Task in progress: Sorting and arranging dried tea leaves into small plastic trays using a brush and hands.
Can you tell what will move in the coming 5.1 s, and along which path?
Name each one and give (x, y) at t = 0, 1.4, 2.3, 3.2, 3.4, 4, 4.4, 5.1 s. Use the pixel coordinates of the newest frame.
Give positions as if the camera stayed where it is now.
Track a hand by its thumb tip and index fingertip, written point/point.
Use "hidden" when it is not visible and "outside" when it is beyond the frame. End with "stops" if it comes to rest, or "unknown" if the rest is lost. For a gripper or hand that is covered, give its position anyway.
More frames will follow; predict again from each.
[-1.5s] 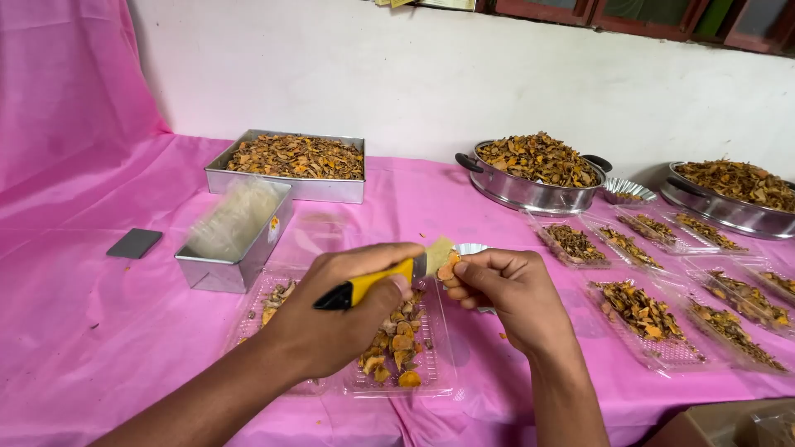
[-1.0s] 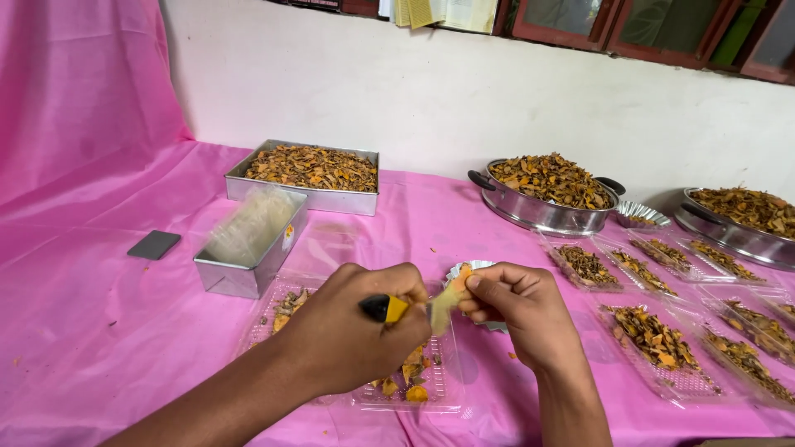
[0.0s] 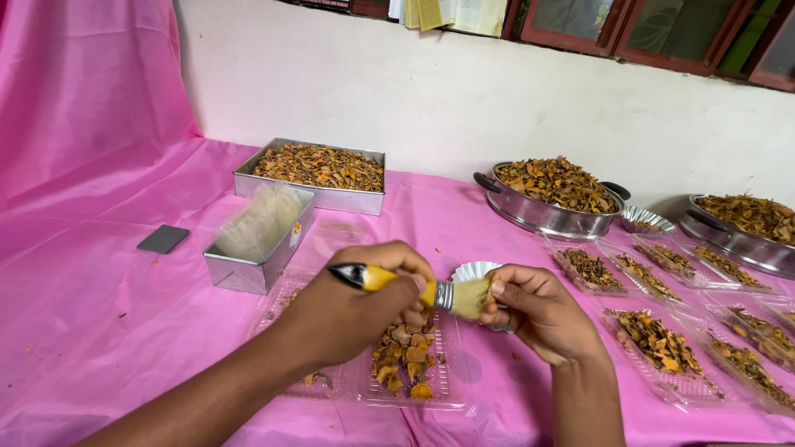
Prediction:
yellow and black paintbrush: (410, 288) (386, 286) (395, 284) (419, 292) (411, 299) (423, 290) (412, 296) (422, 290)
large dried orange slice: hidden (429, 306) (459, 274) (456, 283) (458, 274) (463, 277) (458, 267) (458, 266)
left hand: (420, 281)/(436, 292) (389, 284)/(397, 298) (408, 283)/(410, 295) (432, 296)/(438, 296) (425, 297)/(410, 312) (439, 292)/(447, 290) (419, 297)/(411, 307) (427, 294)/(403, 305)
right hand: (494, 291)/(489, 290) (446, 315)/(437, 320) (481, 275)/(467, 262) (470, 274)/(462, 277) (476, 270)/(464, 272) (475, 271)/(467, 274) (473, 277)/(459, 258) (475, 276)/(463, 257)

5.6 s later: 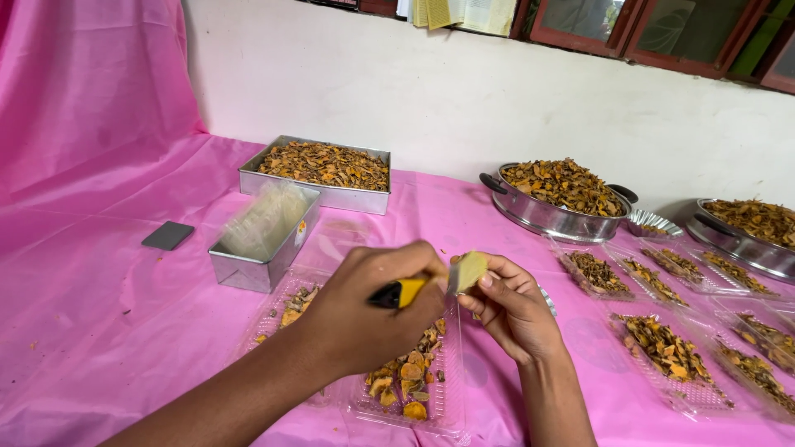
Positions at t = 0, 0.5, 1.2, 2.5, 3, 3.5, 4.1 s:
yellow and black paintbrush: (425, 288) (405, 273) (411, 283) (408, 295) (409, 299) (412, 303) (419, 303)
large dried orange slice: (470, 268) (463, 280) (468, 270) (492, 306) (492, 306) (492, 306) hidden
left hand: (437, 286)/(430, 305) (413, 270)/(415, 284) (426, 278)/(424, 295) (414, 296)/(404, 300) (409, 306)/(397, 304) (407, 312)/(399, 308) (424, 307)/(416, 315)
right hand: (479, 282)/(469, 262) (462, 291)/(467, 262) (464, 281)/(472, 258) (427, 360)/(411, 337) (427, 357)/(413, 329) (420, 367)/(419, 354) (466, 285)/(459, 281)

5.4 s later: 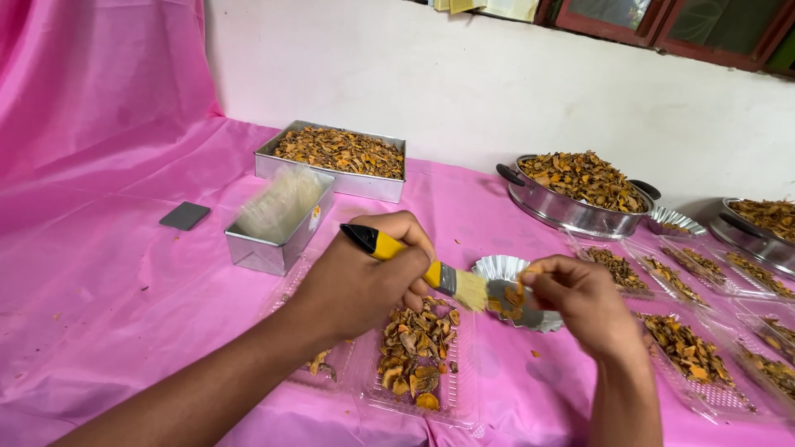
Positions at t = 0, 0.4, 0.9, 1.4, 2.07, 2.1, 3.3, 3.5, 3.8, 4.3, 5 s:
yellow and black paintbrush: (414, 264) (415, 261) (413, 266) (417, 267) (433, 281) (435, 276) (431, 273) (425, 269) (415, 264) (413, 268) (414, 277)
round dried orange slice: (427, 401) (427, 401) (427, 401) (427, 401) (427, 401) (427, 401) (427, 401) (427, 401) (427, 401) (442, 359) (461, 304)
left hand: (421, 258)/(433, 271) (421, 255)/(425, 275) (419, 269)/(424, 281) (421, 272)/(428, 283) (448, 278)/(435, 291) (451, 271)/(437, 285) (440, 274)/(426, 288) (431, 272)/(425, 288) (420, 270)/(410, 282) (416, 274)/(403, 285) (420, 279)/(411, 282)
right hand: (531, 280)/(529, 279) (438, 348)/(427, 343) (409, 339)/(420, 348) (421, 341)/(433, 347) (493, 277)/(478, 264) (494, 278)/(480, 264) (473, 288)/(490, 229) (467, 298)/(492, 233) (540, 302)/(551, 291) (432, 406)/(442, 387) (471, 300)/(466, 306)

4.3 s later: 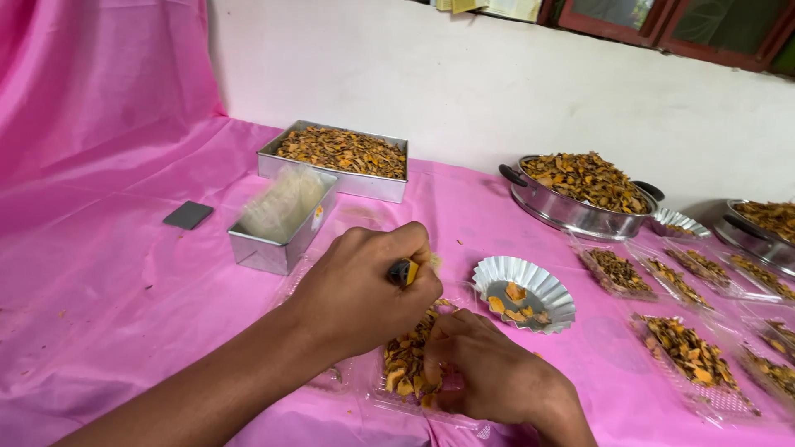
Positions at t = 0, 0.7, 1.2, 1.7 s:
yellow and black paintbrush: (415, 268) (415, 277) (432, 284) (429, 277)
round dried orange slice: (444, 358) (462, 305) (477, 280) (480, 276)
left hand: (417, 275)/(405, 285) (421, 279)/(412, 282) (438, 285)/(422, 297) (437, 281)/(437, 296)
right hand: (433, 407)/(443, 388) (473, 301)/(468, 307) (483, 275)/(473, 276) (481, 278)/(470, 274)

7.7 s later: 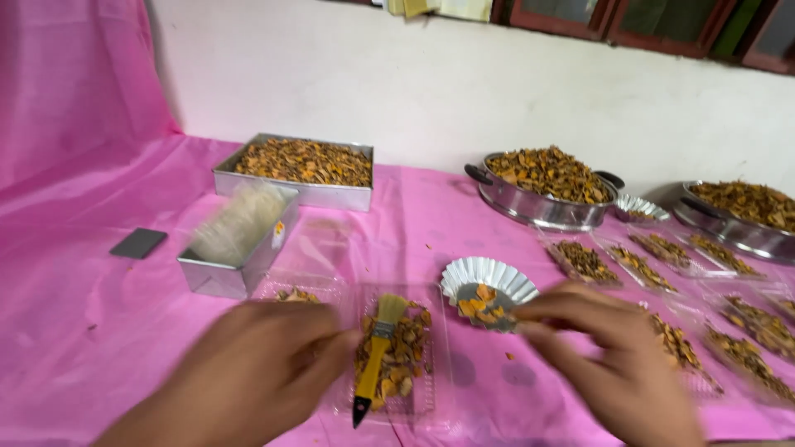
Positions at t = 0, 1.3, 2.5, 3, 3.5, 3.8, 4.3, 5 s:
yellow and black paintbrush: (378, 351) (381, 286) (345, 302) (373, 313) (356, 274) (343, 310) (355, 318) (344, 299)
dried orange-brown slice: hidden hidden (433, 277) (464, 287) (502, 313) stops
left hand: (339, 432)/(356, 423) (405, 364)/(414, 301) (358, 294)/(367, 320) (368, 311)/(393, 318) (360, 273)/(376, 273) (345, 314)/(355, 325) (360, 320)/(366, 344) (348, 293)/(353, 309)
right hand: (572, 395)/(560, 390) (418, 359)/(403, 361) (441, 281)/(435, 278) (468, 287)/(461, 284) (517, 284)/(521, 262) (407, 338)/(394, 314) (405, 356)/(407, 354) (391, 342)/(381, 336)

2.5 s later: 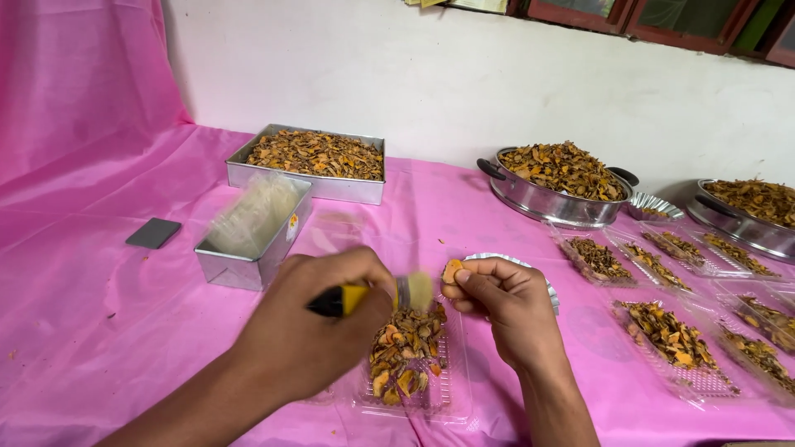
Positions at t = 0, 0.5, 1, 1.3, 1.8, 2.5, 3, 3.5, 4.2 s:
yellow and black paintbrush: (370, 297) (396, 308) (379, 268) (364, 304) (376, 312) (366, 293) (383, 302) (393, 306) (392, 288)
dried orange-brown slice: (452, 272) (485, 282) (521, 308) (521, 308) (521, 308) (521, 308) hidden hidden hidden
small dried orange slice: hidden hidden hidden hidden hidden (399, 330) (428, 299) (436, 292) (435, 283)
left hand: (385, 290)/(394, 316) (394, 306)/(418, 313) (384, 268)/(399, 268) (368, 308)/(377, 319) (383, 315)/(390, 339) (372, 288)/(376, 304) (390, 301)/(390, 309) (396, 312)/(392, 325) (400, 288)/(402, 298)
right hand: (460, 275)/(454, 272) (488, 282)/(482, 279) (535, 279)/(539, 257) (424, 331)/(411, 307) (423, 349)/(425, 347) (409, 335)/(399, 329) (436, 295)/(427, 295) (442, 278)/(427, 296) (443, 277)/(433, 281)

